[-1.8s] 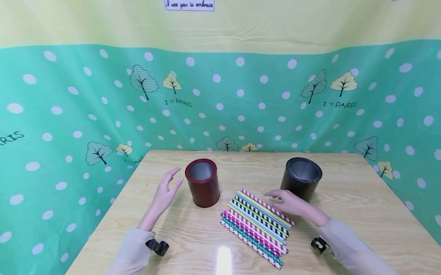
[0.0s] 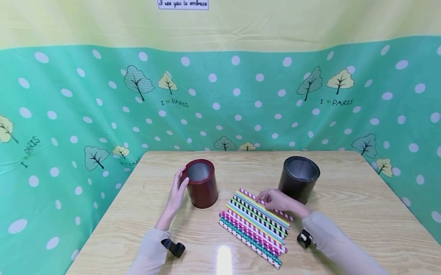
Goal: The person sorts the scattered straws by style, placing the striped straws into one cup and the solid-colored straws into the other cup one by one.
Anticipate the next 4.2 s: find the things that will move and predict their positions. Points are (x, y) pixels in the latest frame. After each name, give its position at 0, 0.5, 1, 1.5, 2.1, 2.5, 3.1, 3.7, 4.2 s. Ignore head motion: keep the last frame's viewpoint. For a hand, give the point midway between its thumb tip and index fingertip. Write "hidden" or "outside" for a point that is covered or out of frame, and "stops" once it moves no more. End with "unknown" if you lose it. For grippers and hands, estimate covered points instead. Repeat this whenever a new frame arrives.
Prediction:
pink and white striped straw: (265, 204) (262, 194) (251, 183) (240, 174) (228, 166) (226, 160) (221, 154) (212, 155) (207, 174)
right hand: (258, 205) (256, 195) (247, 183) (238, 175) (227, 166) (223, 162) (218, 155) (207, 156) (217, 161)

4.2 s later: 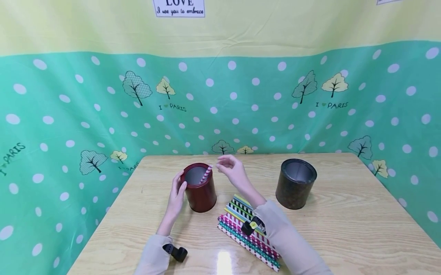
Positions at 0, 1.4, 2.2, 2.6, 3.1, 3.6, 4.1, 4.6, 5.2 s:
solid yellow straw: (243, 200) (243, 200) (260, 209) (260, 208) (261, 209) (262, 205) (258, 201) (253, 195) (244, 187)
right hand: (214, 163) (243, 201) (249, 207) (248, 208) (248, 207) (249, 201) (247, 195) (244, 188) (238, 178)

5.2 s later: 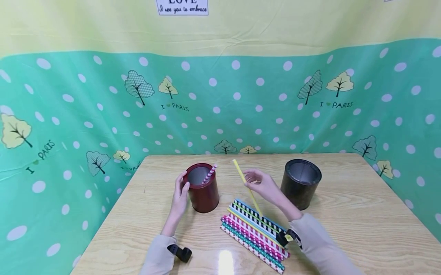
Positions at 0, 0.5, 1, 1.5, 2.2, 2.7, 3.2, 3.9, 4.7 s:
solid yellow straw: (248, 188) (240, 180) (236, 167) (233, 161) (218, 163) (209, 177) stops
right hand: (242, 178) (237, 171) (237, 160) (236, 155) (219, 161) (229, 170) (237, 196) (246, 211) (251, 216)

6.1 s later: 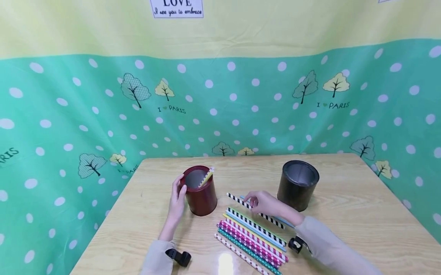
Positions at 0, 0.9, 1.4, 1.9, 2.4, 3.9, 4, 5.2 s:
black and white striped straw: (255, 211) (239, 182) (234, 169) (226, 159) (215, 164) (206, 177) stops
right hand: (245, 208) (236, 181) (232, 168) (225, 160) (214, 163) (222, 197) (225, 200) (242, 218)

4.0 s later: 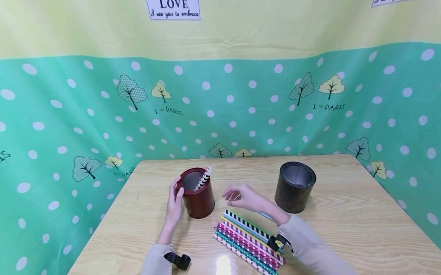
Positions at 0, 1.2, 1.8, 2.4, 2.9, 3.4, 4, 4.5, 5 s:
black and white striped straw: (253, 228) (253, 228) (252, 227) (253, 225) (253, 223) (255, 223) (254, 217) (250, 208) (244, 203)
right hand: (223, 202) (240, 220) (241, 224) (243, 224) (244, 222) (244, 222) (243, 216) (242, 209) (239, 201)

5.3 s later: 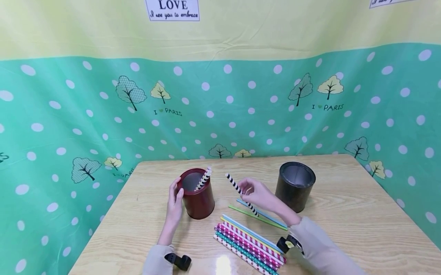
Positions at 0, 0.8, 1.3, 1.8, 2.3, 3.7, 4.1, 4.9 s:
black and white striped straw: (242, 195) (230, 172) (223, 164) (213, 169) (210, 173) (198, 185) stops
right hand: (237, 194) (228, 171) (221, 164) (212, 170) (208, 173) (217, 201) (222, 210) (234, 229)

